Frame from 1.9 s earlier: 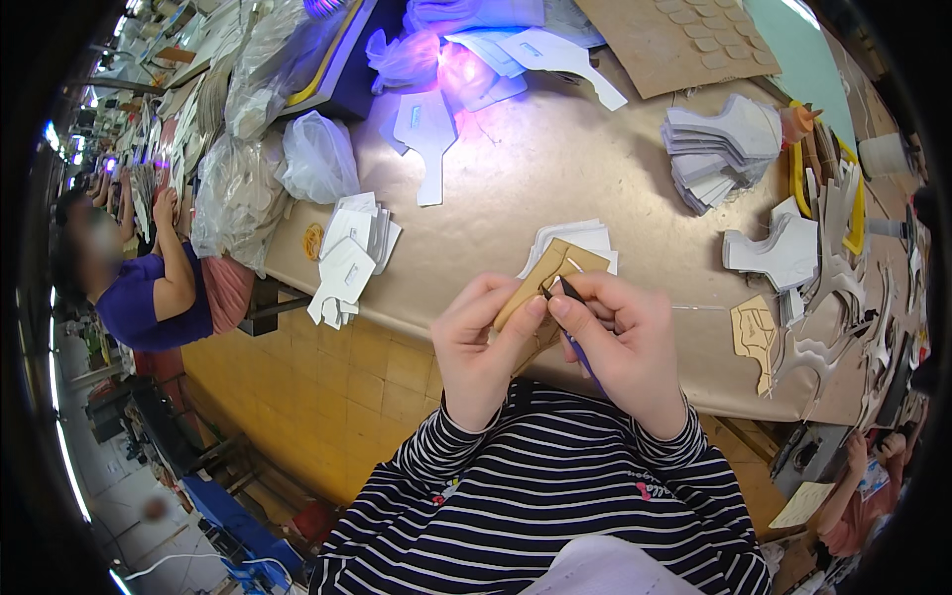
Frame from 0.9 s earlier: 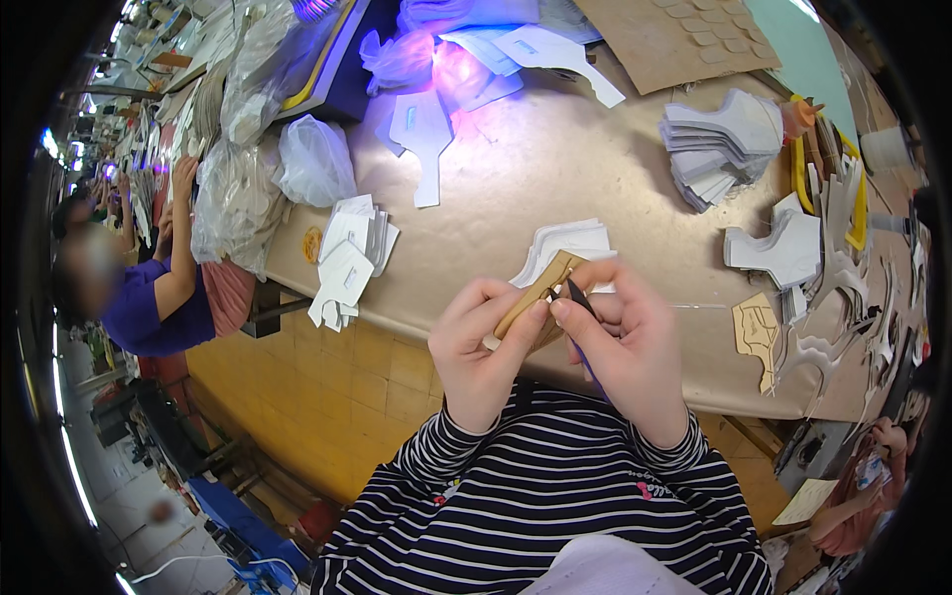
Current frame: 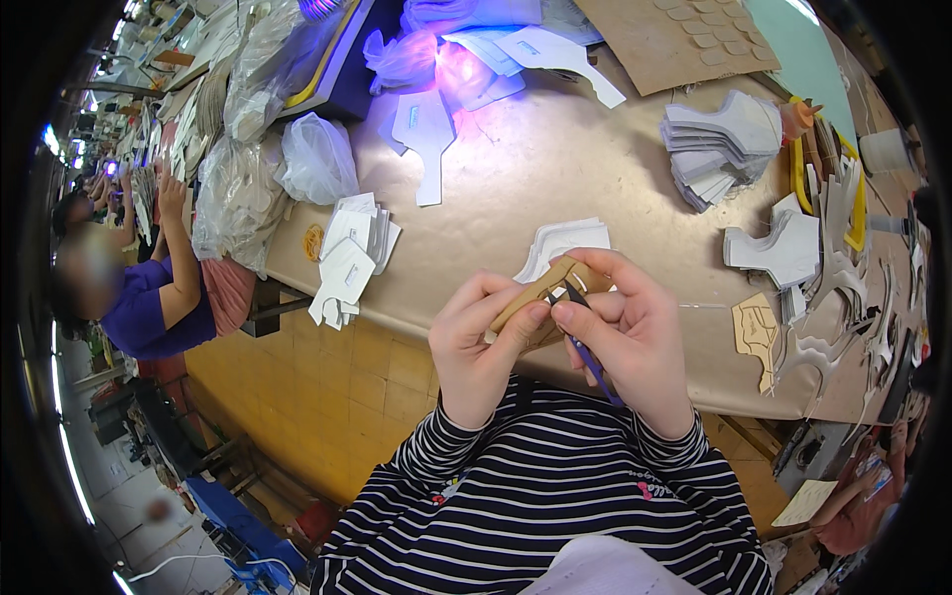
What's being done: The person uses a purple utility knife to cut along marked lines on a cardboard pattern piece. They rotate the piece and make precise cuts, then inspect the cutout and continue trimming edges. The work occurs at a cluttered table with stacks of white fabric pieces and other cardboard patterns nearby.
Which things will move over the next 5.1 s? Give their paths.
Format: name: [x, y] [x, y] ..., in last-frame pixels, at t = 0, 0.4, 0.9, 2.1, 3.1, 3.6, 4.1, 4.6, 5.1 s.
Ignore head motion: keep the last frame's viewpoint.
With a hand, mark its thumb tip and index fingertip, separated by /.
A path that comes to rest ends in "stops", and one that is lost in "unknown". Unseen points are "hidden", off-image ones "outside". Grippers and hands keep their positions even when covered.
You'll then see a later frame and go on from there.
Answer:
brown slotted cardboard pattern: [535, 293] [533, 293] [538, 294] [556, 307] [524, 193] [594, 234] [583, 222] [587, 232] [563, 235]
purple thread snips: [585, 345] [578, 337] [583, 323] [623, 312] [587, 352] [577, 376] [576, 372] [584, 368] [601, 372]
left hand: [542, 307]/[538, 286] [540, 304]/[534, 279] [539, 301]/[534, 276] [525, 283]/[508, 257] [501, 277]/[507, 253] [544, 316]/[540, 296] [540, 318]/[541, 314] [532, 316]/[533, 310] [527, 307]/[531, 294]
right hand: [557, 312]/[557, 263] [559, 301]/[554, 250] [574, 291]/[568, 261] [591, 267]/[588, 271] [588, 306]/[569, 303] [556, 335]/[549, 344] [558, 326]/[547, 338] [595, 291]/[590, 300] [581, 338]/[582, 312]

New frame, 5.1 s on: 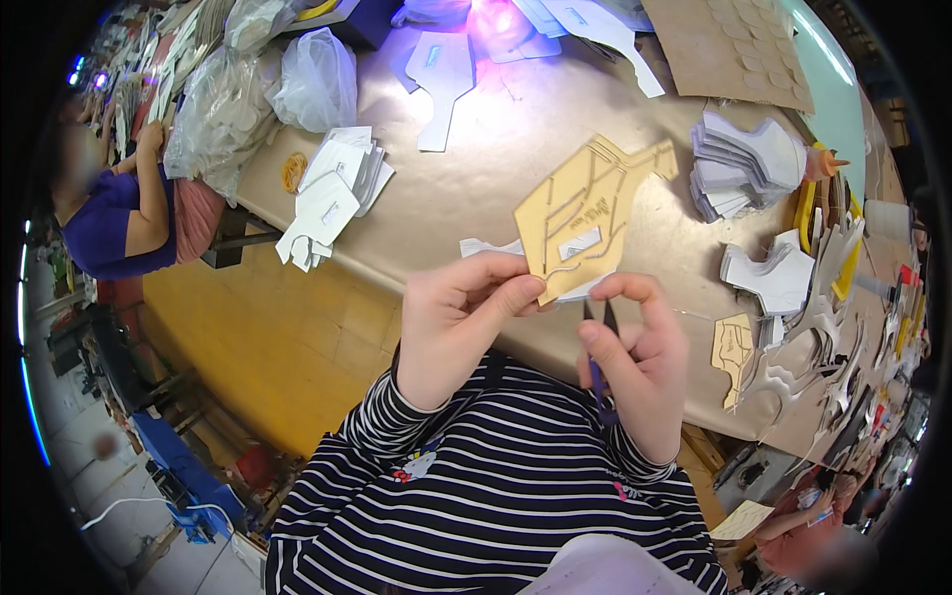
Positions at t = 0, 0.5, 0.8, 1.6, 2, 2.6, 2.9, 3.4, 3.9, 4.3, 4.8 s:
brown slotted cardboard pattern: [583, 213] [595, 219] [588, 220] [570, 198] [554, 189] [568, 184] [557, 184] [572, 210] [553, 205] [524, 292] [568, 271]
purple thread snips: [598, 364] [577, 359] [576, 362] [545, 348] [547, 332] [557, 340] [555, 331] [566, 329] [680, 339] [594, 343] [579, 357]
left hand: [530, 282]/[535, 268] [539, 310]/[545, 289] [538, 314]/[539, 296] [519, 291]/[519, 281] [521, 296]/[520, 288] [525, 290]/[521, 271] [527, 297]/[523, 276] [531, 288]/[517, 262] [481, 253]/[481, 233] [498, 247]/[504, 237] [528, 274]/[527, 250]
right hand: [583, 325]/[588, 298] [561, 316]/[569, 308] [555, 322]/[568, 313] [537, 304]/[549, 299] [548, 289]/[565, 283] [551, 307]/[548, 254] [555, 294]/[550, 248] [570, 292]/[588, 232] [688, 287]/[678, 249] [586, 315]/[578, 262] [576, 315]/[562, 315]

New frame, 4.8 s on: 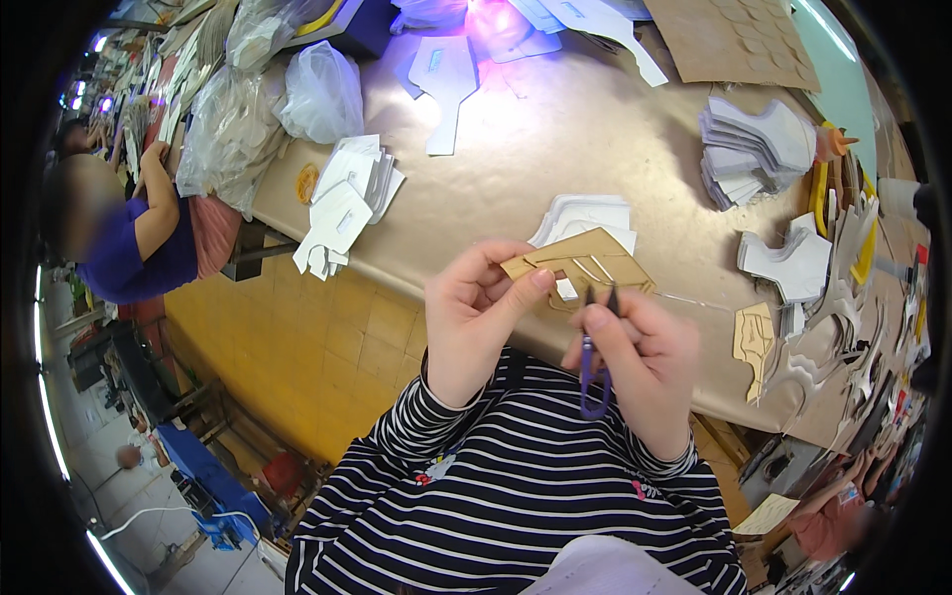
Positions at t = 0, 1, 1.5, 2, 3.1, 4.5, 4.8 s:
brown slotted cardboard pattern: [580, 268] [596, 268] [595, 266] [603, 259] [585, 259] [579, 264] [570, 271]
purple thread snips: [593, 354] [581, 347] [570, 352] [577, 352] [597, 333] [587, 337] [648, 329]
left hand: [539, 272]/[538, 248] [545, 305]/[562, 273] [534, 305]/[542, 268] [533, 295]/[547, 258] [527, 301]/[534, 259] [522, 300]/[527, 264] [513, 280]/[526, 260]
right hand: [589, 312]/[575, 312] [560, 306]/[554, 329] [558, 303]/[539, 324] [559, 305]/[546, 329] [590, 275]/[568, 300] [579, 288]/[563, 315] [632, 270]/[612, 248]

